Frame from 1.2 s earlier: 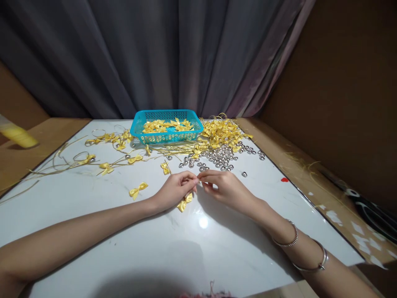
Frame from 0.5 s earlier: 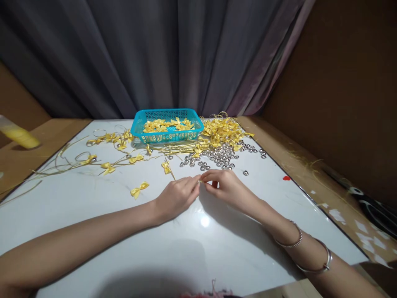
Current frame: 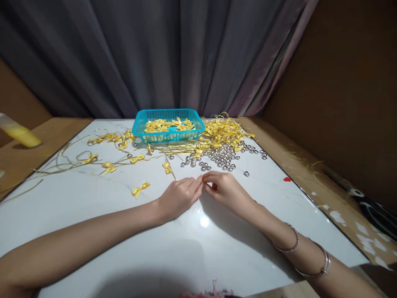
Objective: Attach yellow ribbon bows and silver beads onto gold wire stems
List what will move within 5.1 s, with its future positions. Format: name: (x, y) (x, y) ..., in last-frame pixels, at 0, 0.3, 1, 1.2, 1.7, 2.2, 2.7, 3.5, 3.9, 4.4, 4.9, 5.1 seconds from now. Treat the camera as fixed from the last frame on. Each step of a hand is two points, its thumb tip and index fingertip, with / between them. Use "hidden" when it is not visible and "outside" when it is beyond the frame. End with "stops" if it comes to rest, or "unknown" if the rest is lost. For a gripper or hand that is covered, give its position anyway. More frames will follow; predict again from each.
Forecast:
needle with thin yellow thread: (203, 182) (203, 182) (203, 183) (203, 182) (202, 181) (202, 181) (204, 180) (197, 178) (201, 176) (202, 173) (203, 182) (201, 178)
left hand: (201, 187)/(203, 180) (201, 186)/(202, 182) (201, 185)/(203, 187) (200, 183)/(203, 184) (202, 181)/(202, 184) (203, 179)/(202, 183) (204, 181)/(204, 187) (202, 176)/(192, 178) (200, 177)/(199, 181) (202, 175)/(200, 185) (202, 187)/(202, 193) (202, 180)/(199, 188)
right hand: (209, 185)/(201, 190) (209, 185)/(200, 188) (207, 184)/(201, 186) (206, 184)/(202, 187) (205, 183)/(202, 186) (207, 182)/(202, 185) (212, 179)/(203, 173) (199, 183)/(196, 172) (207, 174)/(203, 177) (211, 180)/(204, 172) (206, 183)/(204, 178) (203, 175)/(205, 167)

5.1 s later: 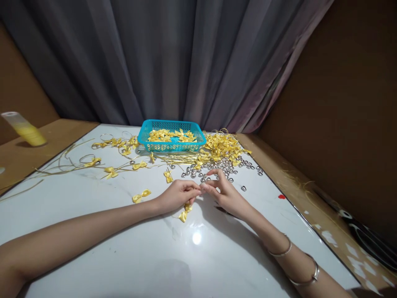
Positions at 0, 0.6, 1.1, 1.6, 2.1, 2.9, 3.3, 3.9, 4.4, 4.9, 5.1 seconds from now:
left hand: (203, 192)/(199, 199) (202, 189)/(200, 194) (200, 189)/(200, 197) (203, 189)/(199, 198) (199, 191)/(200, 192) (197, 199)/(201, 198) (203, 195)/(201, 196) (205, 195)/(201, 200) (203, 194)/(199, 200) (200, 193)/(205, 192) (201, 191)/(201, 189)
right hand: (204, 186)/(206, 179) (204, 194)/(205, 173) (205, 193)/(201, 204) (205, 191)/(199, 198) (207, 193)/(198, 196) (206, 193)/(198, 197) (207, 195)/(199, 199) (211, 189)/(210, 194) (214, 194)/(210, 202) (203, 204)/(206, 191) (201, 199)/(205, 194)

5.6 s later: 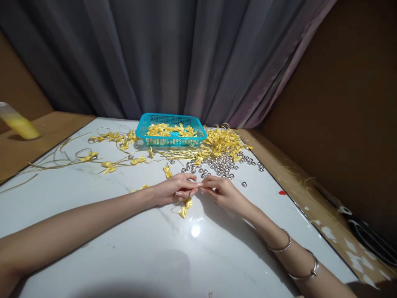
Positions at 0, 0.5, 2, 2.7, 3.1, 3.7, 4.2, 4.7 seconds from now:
yellow ribbon bow: (140, 192) (140, 192) (140, 192) (140, 192) (146, 190) (178, 205) (182, 204) (182, 200)
needle with thin yellow thread: (200, 185) (205, 192) (205, 158) (205, 131) (220, 169) (179, 205) hidden hidden
left hand: (202, 185)/(196, 182) (198, 185)/(196, 177) (203, 174)/(211, 171) (146, 187)/(146, 176) (141, 191)/(142, 197) (182, 203)/(180, 197) (185, 200)/(184, 210) (178, 188)/(180, 205)
right hand: (203, 189)/(199, 196) (212, 195)/(220, 204) (188, 151)/(173, 153) (209, 125)/(207, 132) (221, 169)/(222, 176) (179, 205)/(178, 212) (183, 201)/(186, 209) (187, 196)/(189, 205)

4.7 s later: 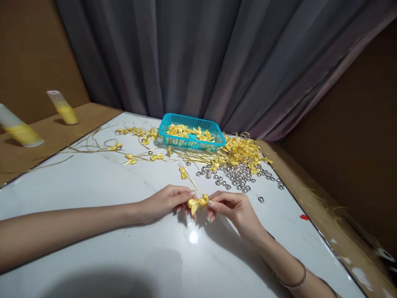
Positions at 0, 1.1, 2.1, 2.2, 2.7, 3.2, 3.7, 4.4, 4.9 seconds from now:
yellow ribbon bow: (197, 204) (199, 200) (199, 199) (199, 199) (199, 197) (199, 198) (198, 200) (197, 194) (196, 196)
left hand: (198, 191)/(196, 209) (198, 199)/(196, 209) (197, 198)/(193, 207) (197, 199)/(193, 207) (199, 196)/(193, 204) (197, 199)/(193, 209) (197, 203)/(194, 212) (199, 196)/(195, 210) (196, 195)/(189, 209)
right hand: (208, 201)/(208, 211) (206, 202)/(204, 212) (205, 207)/(206, 225) (206, 208)/(207, 226) (206, 207)/(208, 224) (206, 207)/(211, 224) (206, 209)/(211, 226) (206, 205)/(207, 223) (205, 206)/(207, 224)

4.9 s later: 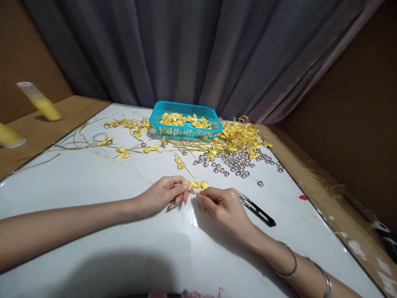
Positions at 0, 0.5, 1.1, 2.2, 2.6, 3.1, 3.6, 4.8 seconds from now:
yellow ribbon bow: (192, 185) (192, 186) (192, 186) (192, 186) (191, 187) (192, 188) (194, 194) (199, 213)
left hand: (192, 184)/(186, 199) (192, 185)/(185, 199) (192, 185)/(185, 199) (196, 186)/(186, 198) (195, 187)/(187, 198) (196, 189)/(185, 203) (195, 189)/(196, 187) (199, 210)/(199, 222)
right hand: (202, 195)/(205, 213) (203, 197)/(206, 214) (203, 196)/(205, 213) (202, 197)/(205, 213) (201, 196)/(203, 211) (197, 193)/(198, 207) (198, 200)/(196, 187) (197, 204)/(199, 178)

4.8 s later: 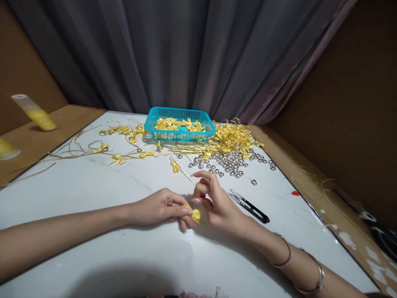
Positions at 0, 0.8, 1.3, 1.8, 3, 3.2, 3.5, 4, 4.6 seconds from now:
needle with thin yellow thread: hidden hidden (256, 141) (253, 146) (206, 159) (204, 165) (202, 167) hidden hidden
left hand: (194, 211)/(195, 222) (192, 202)/(195, 214) (192, 215)/(186, 228) (192, 203)/(186, 217) (223, 191)/(231, 194) (222, 181)/(239, 204) (216, 178)/(236, 197) (196, 138)/(219, 139) (175, 145)/(202, 157)
right hand: (192, 204)/(192, 180) (185, 193)/(194, 207) (258, 142)/(258, 153) (254, 146)/(254, 156) (211, 114)/(224, 133) (210, 113)/(218, 125) (208, 128)/(209, 143) (223, 152)/(203, 183) (174, 160)/(192, 184)

